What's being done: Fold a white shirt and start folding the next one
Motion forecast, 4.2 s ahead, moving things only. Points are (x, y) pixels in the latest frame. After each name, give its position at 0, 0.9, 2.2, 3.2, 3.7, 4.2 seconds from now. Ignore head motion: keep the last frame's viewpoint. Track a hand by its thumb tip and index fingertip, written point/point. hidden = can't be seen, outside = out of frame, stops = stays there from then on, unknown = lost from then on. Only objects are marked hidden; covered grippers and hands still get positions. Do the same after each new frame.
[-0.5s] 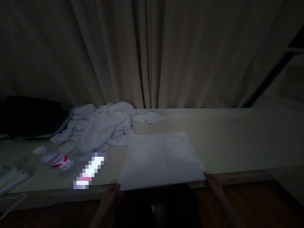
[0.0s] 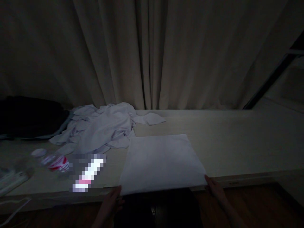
left hand: (121, 186)/(121, 189) (123, 184)/(122, 186) (128, 173)/(126, 167) (144, 160)/(141, 152) unknown
right hand: (205, 177)/(204, 183) (206, 175)/(205, 180) (201, 163)/(203, 162) (183, 157)/(186, 149) (204, 189)/(199, 178) (206, 183)/(197, 176)

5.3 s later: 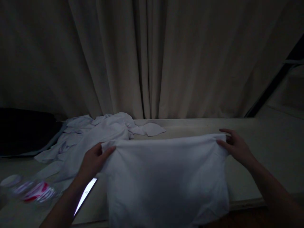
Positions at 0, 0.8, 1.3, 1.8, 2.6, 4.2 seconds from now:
folded white shirt: (166, 182) (164, 176) (161, 181) (162, 181) (162, 183) (150, 184)
left hand: (116, 148)/(111, 150) (131, 159)/(129, 157) unknown
right hand: (216, 141)/(217, 132) (194, 154)/(198, 153) (207, 193)/(209, 194) (213, 194)/(217, 201) (210, 188)/(211, 192) (160, 160)/(162, 160)

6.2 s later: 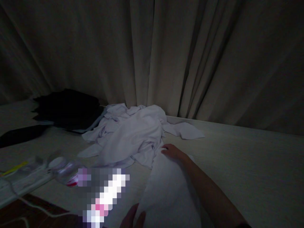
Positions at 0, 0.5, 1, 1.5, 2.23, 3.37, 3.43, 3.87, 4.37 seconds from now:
folded white shirt: (169, 193) (169, 198) (172, 198) outside outside (211, 227) stops
right hand: (162, 151)/(161, 150) (166, 151)/(169, 149) (196, 160)/(194, 161) outside outside outside outside outside outside

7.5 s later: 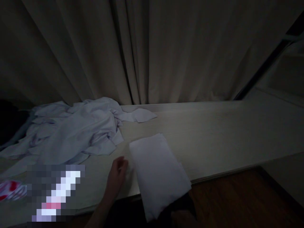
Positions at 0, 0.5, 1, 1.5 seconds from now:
left hand: (127, 162)/(124, 158) (153, 219)/(150, 211) (140, 216)/(142, 218) (141, 213)/(142, 218)
right hand: (176, 203)/(174, 204) (185, 179)/(188, 183) (184, 185)/(186, 188) (184, 187)/(183, 192)

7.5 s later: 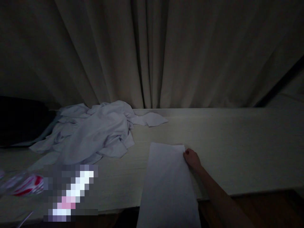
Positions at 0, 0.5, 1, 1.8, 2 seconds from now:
right hand: (185, 153)/(185, 154) (180, 148)/(177, 146) (200, 199)/(197, 203) (196, 210)/(195, 212) (197, 209)/(195, 210)

